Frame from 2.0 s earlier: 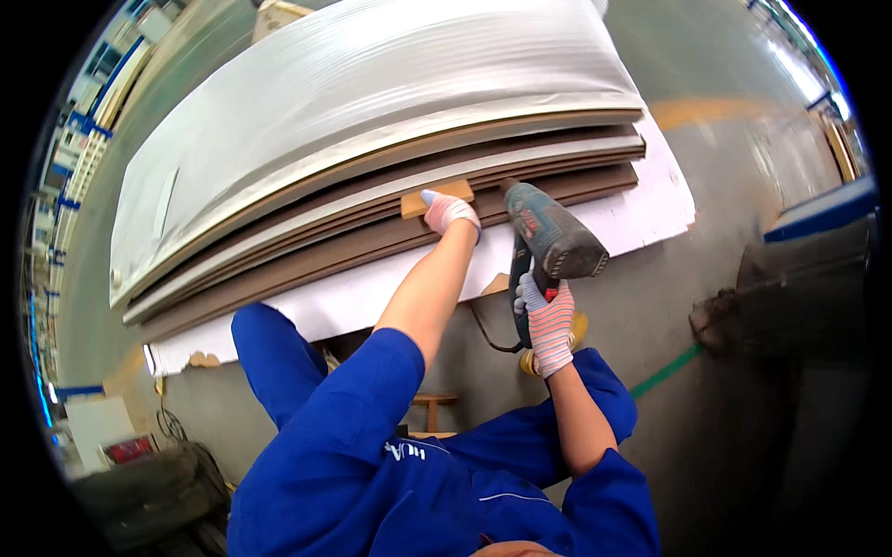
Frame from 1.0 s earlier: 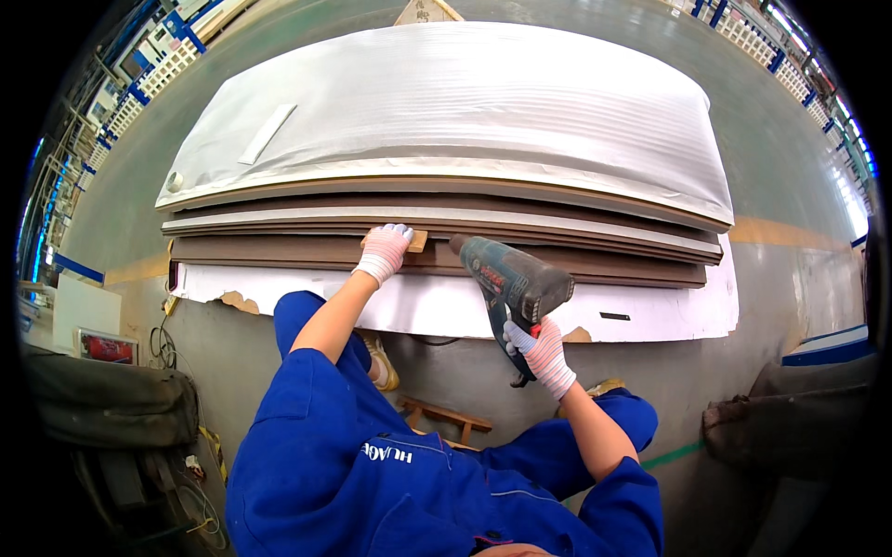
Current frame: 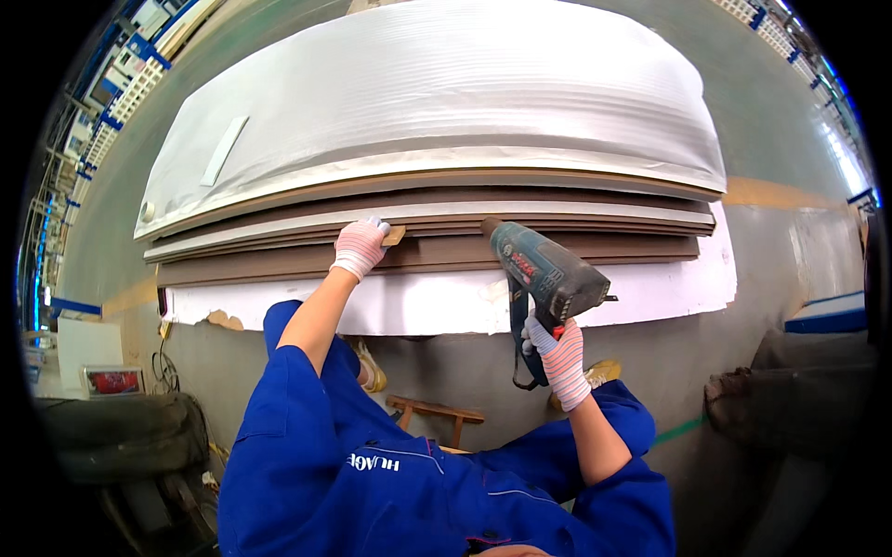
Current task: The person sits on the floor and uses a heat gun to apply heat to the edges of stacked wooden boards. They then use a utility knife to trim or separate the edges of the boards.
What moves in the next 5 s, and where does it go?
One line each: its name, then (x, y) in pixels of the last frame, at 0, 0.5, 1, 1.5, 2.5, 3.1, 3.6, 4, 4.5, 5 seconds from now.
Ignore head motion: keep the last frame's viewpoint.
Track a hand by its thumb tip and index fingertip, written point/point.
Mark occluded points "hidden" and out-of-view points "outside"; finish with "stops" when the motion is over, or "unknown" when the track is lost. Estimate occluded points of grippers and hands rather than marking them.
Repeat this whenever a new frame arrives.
blue-grey heat gun: (544, 276) (584, 295) (607, 299) (638, 286) (698, 289) (710, 282) (716, 290) (713, 297) (682, 273) (706, 274)
small flat wooden block: (389, 235) (450, 230) (503, 231) (507, 229) (622, 235) (663, 229) (649, 276) (514, 285) (494, 276) (486, 286)
left hand: (381, 240)/(386, 230) (437, 235)/(442, 227) (495, 240)/(503, 225) (500, 240)/(504, 229) (610, 236)/(609, 229) (648, 230)/(648, 222) (627, 272)/(636, 265) (504, 295)/(505, 286) (482, 288)/(480, 270) (477, 303)/(468, 297)
right hand: (530, 319)/(535, 312) (566, 334)/(571, 330) (590, 336)/(592, 330) (629, 325)/(629, 323) (690, 318)/(693, 315) (702, 309)/(702, 307) (719, 309)/(708, 302) (717, 307)/(701, 308) (678, 292)/(686, 294) (692, 287)/(713, 286)

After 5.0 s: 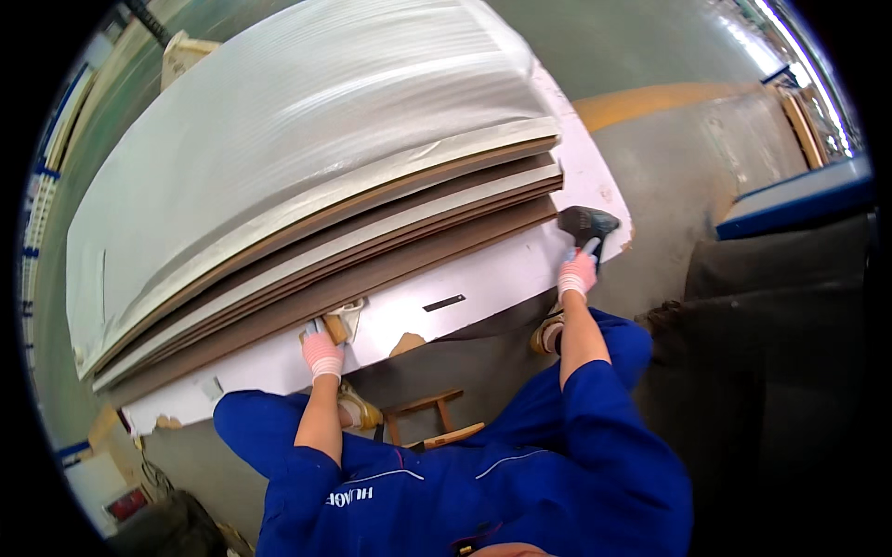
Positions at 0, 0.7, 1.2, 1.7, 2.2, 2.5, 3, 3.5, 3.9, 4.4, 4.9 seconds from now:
thin dark knife blade: (443, 302) (443, 302) (449, 320) (449, 325) (440, 351) (456, 335) (571, 168) (566, 163) (566, 168) stops
left hand: (335, 346)/(326, 343) (374, 328)/(356, 325) (321, 362)/(321, 353) (382, 360)/(371, 347) (429, 358)/(426, 350) (431, 347)/(427, 335) (421, 345)/(412, 336) (417, 344)/(410, 340) (417, 344)/(413, 335) stops
right hand: (570, 250)/(597, 240) (507, 295)/(510, 283) (467, 320)/(461, 311) (471, 324)/(464, 321) (456, 355)/(448, 348) (493, 328)/(490, 321) (584, 175)/(585, 169) (577, 168)/(579, 164) stops

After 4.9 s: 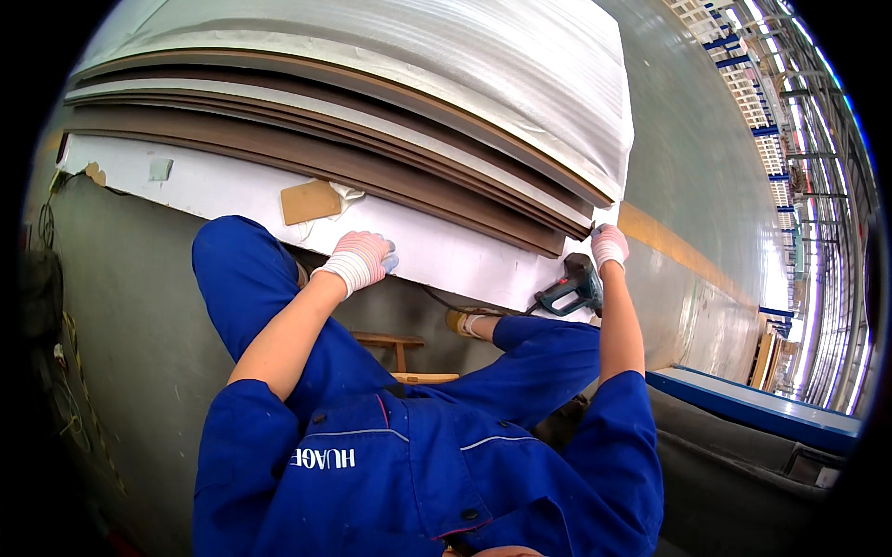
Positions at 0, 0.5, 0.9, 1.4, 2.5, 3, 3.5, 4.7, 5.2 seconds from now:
thin dark knife blade: (592, 230) (593, 236) (591, 240) (584, 246) (578, 263) (505, 273) (489, 272) (480, 269) (478, 268)
left hand: (393, 260)/(385, 251) (394, 258)/(384, 252) (391, 258)/(382, 252) (390, 259)/(383, 252) (365, 266)/(357, 259) (353, 267)/(348, 260) (335, 270)/(332, 263) (350, 278)/(344, 271) (332, 234)/(322, 218)
right hand: (598, 234)/(599, 231) (593, 238)/(596, 235) (588, 241)/(594, 241) (582, 249)/(586, 245) (571, 269)/(573, 270) (505, 278)/(501, 268) (490, 272)/(482, 264) (496, 262)/(494, 257) (546, 273)/(551, 285)

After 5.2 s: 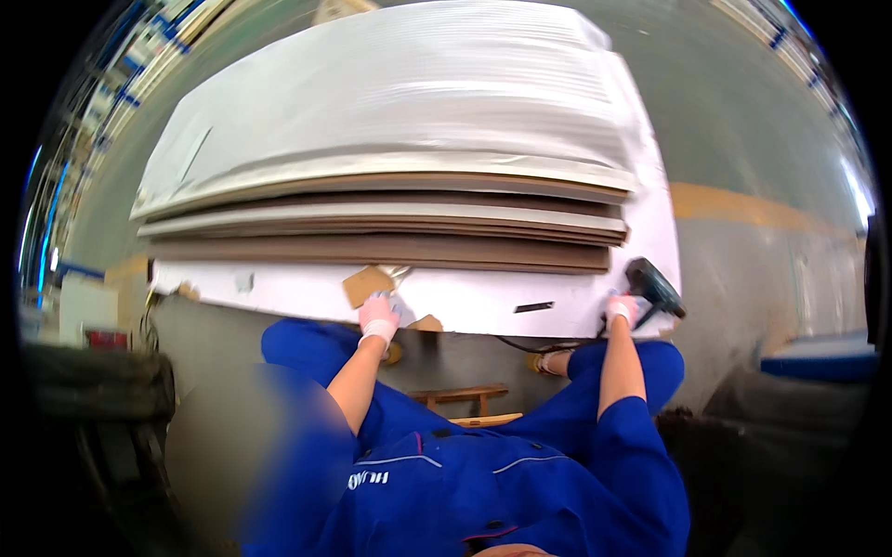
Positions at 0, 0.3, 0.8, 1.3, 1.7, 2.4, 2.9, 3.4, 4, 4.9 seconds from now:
blue-grey heat gun: (651, 290) (653, 291) (674, 320) (633, 335) (572, 330) (521, 302) (539, 304) (546, 304) (560, 307) (611, 324)
small flat wooden block: (367, 285) (374, 282) (373, 278) (347, 271) (358, 278) (430, 246) (443, 244) (446, 238) (443, 236) (499, 240)
left hand: (396, 307)/(385, 296) (376, 300)/(352, 275) (375, 301)/(357, 289) (357, 293)/(337, 268) (353, 266)/(376, 256) (435, 235)/(433, 237) (453, 238)/(449, 243) (450, 229)/(448, 237) (443, 220)/(452, 240) (493, 225)/(500, 248)
right hand: (614, 292)/(625, 303) (630, 295)/(639, 304) (654, 325)/(650, 326) (605, 356)/(608, 345) (532, 376)/(545, 355) (499, 347)/(504, 339) (515, 342)/(515, 352) (522, 347)/(521, 347) (534, 347)/(540, 341) (580, 350)/(577, 361)

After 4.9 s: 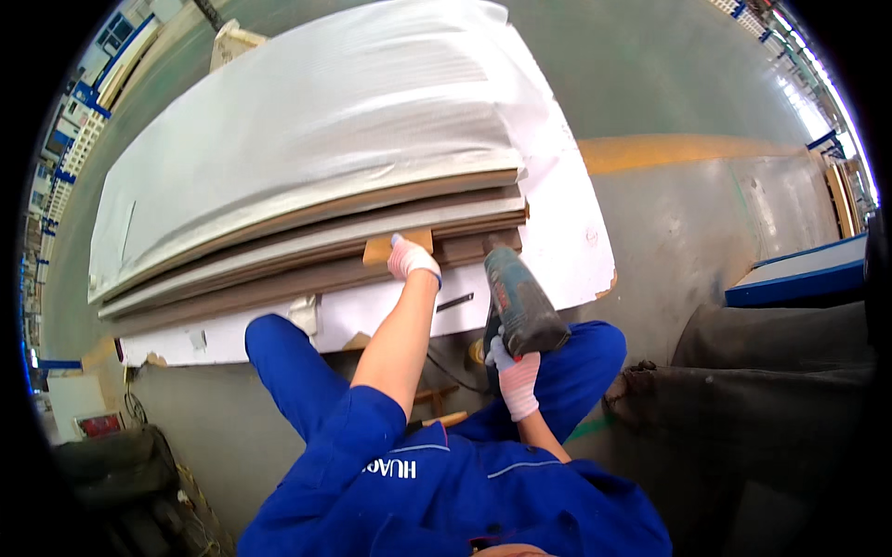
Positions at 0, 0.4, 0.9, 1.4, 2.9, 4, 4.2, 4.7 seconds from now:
blue-grey heat gun: (519, 305) (526, 304) (548, 294) (553, 300) (577, 297) (571, 252) stops
small flat wooden block: (397, 246) (432, 237) (464, 232) (487, 234) (426, 287) (353, 312) stops
left hand: (391, 233)/(406, 253) (425, 224)/(437, 244) (454, 218)/(465, 241) (481, 216)/(491, 238) (423, 271)/(430, 282) (368, 320)/(378, 321) (386, 325)/(393, 329) (400, 347)/(397, 347)
right hand: (494, 338)/(494, 349) (504, 338)/(503, 352) (523, 328)/(527, 327) (530, 327)/(531, 337) (570, 312)/(562, 310) (546, 271)/(568, 266) (540, 274)/(556, 264) (463, 309)/(467, 302)

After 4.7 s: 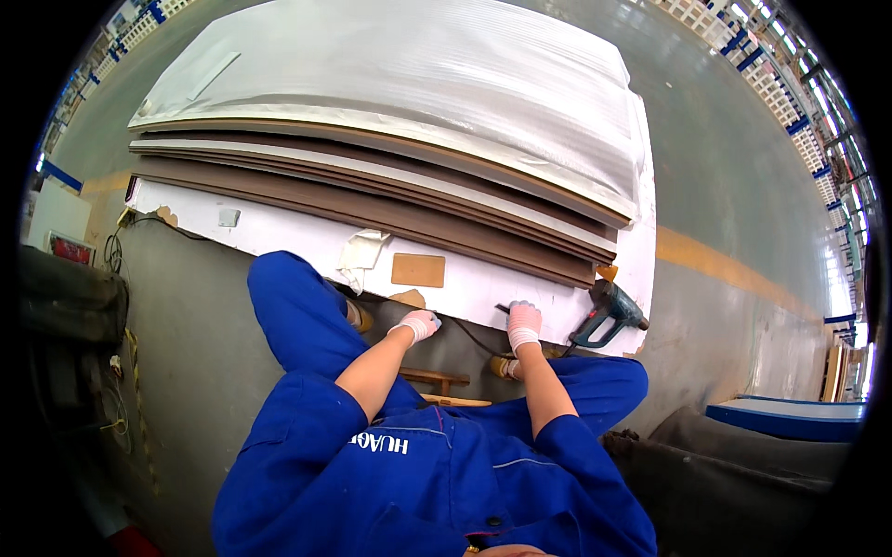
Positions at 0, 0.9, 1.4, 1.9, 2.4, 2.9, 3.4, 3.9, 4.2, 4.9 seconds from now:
thin dark knife blade: (503, 308) (457, 323) (451, 322) (464, 335) (573, 265) (617, 259) (619, 262) (614, 266) (608, 266) (625, 268)
left hand: (437, 323)/(431, 322) (447, 312)/(446, 319) (445, 324)/(449, 319) (453, 323)/(461, 314) (437, 329)/(436, 327) (412, 337)/(409, 335) (416, 341)/(412, 339) (420, 342)/(417, 341) (418, 340)/(416, 337) (413, 338)/(411, 336)
right hand: (508, 315)/(514, 310) (466, 338)/(468, 332) (452, 337)/(457, 333) (473, 337)/(473, 336) (582, 289)/(588, 290) (608, 277)/(613, 274) (606, 278)/(613, 276) (606, 277)/(609, 275) (605, 278)/(603, 278) (631, 278)/(627, 269)

